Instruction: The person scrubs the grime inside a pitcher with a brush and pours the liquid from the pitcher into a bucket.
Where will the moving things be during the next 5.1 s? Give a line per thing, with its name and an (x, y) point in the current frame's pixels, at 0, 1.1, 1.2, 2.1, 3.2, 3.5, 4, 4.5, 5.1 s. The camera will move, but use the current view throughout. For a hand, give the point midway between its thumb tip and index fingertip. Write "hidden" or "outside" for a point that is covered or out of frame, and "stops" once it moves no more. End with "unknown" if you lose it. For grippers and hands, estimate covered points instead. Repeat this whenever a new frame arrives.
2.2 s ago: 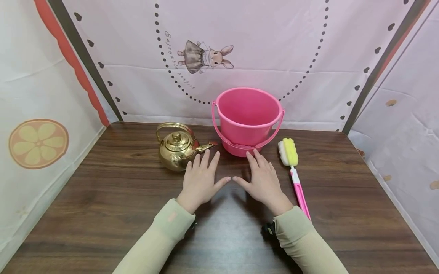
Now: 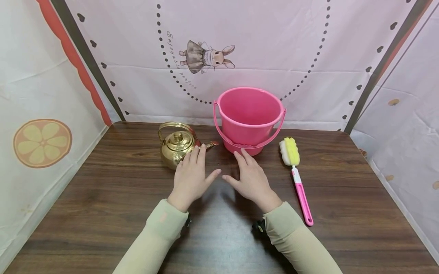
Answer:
left hand: (204, 156) (197, 154) (197, 154) (192, 153) (180, 149) (177, 148) (172, 145) (166, 144) (159, 142)

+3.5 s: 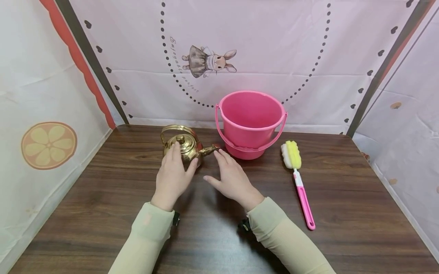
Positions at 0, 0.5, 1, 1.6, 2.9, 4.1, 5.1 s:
left hand: (179, 150) (174, 148) (168, 146) (162, 145) (155, 134) (157, 129) (162, 126)
right hand: (201, 163) (196, 162) (192, 162) (188, 162) (182, 163) (176, 149) (168, 141)

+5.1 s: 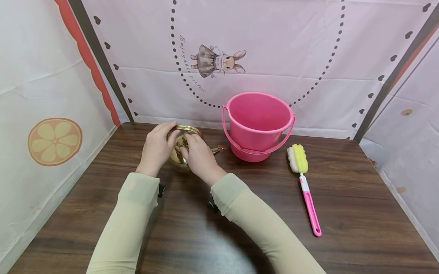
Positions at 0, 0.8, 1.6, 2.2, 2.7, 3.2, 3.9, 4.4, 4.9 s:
small gold teapot lid: (185, 144) (184, 143) (184, 143) (185, 143) (184, 143) (184, 144) (184, 148) (186, 153) (188, 157)
right hand: (175, 140) (175, 139) (175, 138) (175, 138) (175, 137) (176, 140) (175, 143) (177, 148) (178, 151)

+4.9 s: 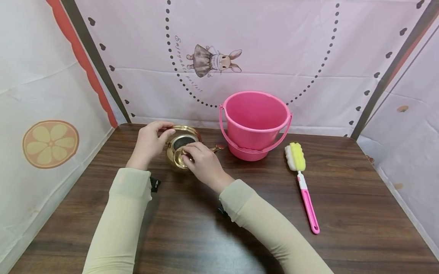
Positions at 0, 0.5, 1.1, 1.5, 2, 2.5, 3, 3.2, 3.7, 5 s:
small gold teapot lid: (185, 157) (187, 159) (190, 160) (192, 162) (195, 163) (200, 164) (205, 165) (207, 165) (211, 166) (219, 167)
right hand: (175, 152) (178, 154) (181, 154) (183, 155) (187, 157) (191, 158) (196, 158) (198, 159) (203, 160) (211, 162)

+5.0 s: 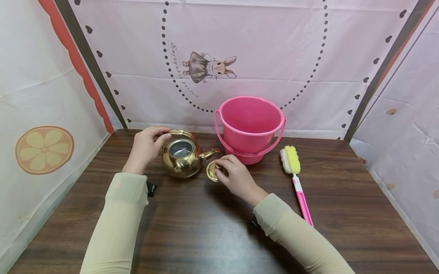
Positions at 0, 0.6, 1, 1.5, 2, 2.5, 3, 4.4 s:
small gold teapot lid: (215, 170) (219, 171) (219, 171) (220, 172) (223, 171) (228, 171) (233, 171) (248, 172)
right hand: (207, 165) (210, 166) (210, 166) (212, 166) (215, 166) (220, 166) (226, 166) (240, 166)

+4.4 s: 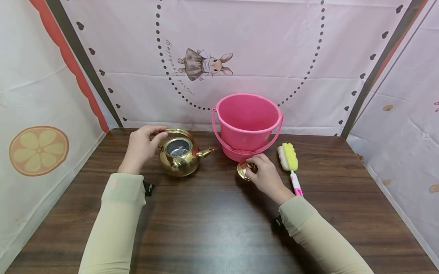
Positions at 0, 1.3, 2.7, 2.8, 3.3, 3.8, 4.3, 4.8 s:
small gold teapot lid: (246, 170) (255, 174) (258, 177) (257, 177) (257, 177) (256, 177) (253, 175) (253, 175)
right hand: (238, 165) (246, 169) (249, 173) (249, 173) (249, 173) (245, 169) (239, 168) (237, 169)

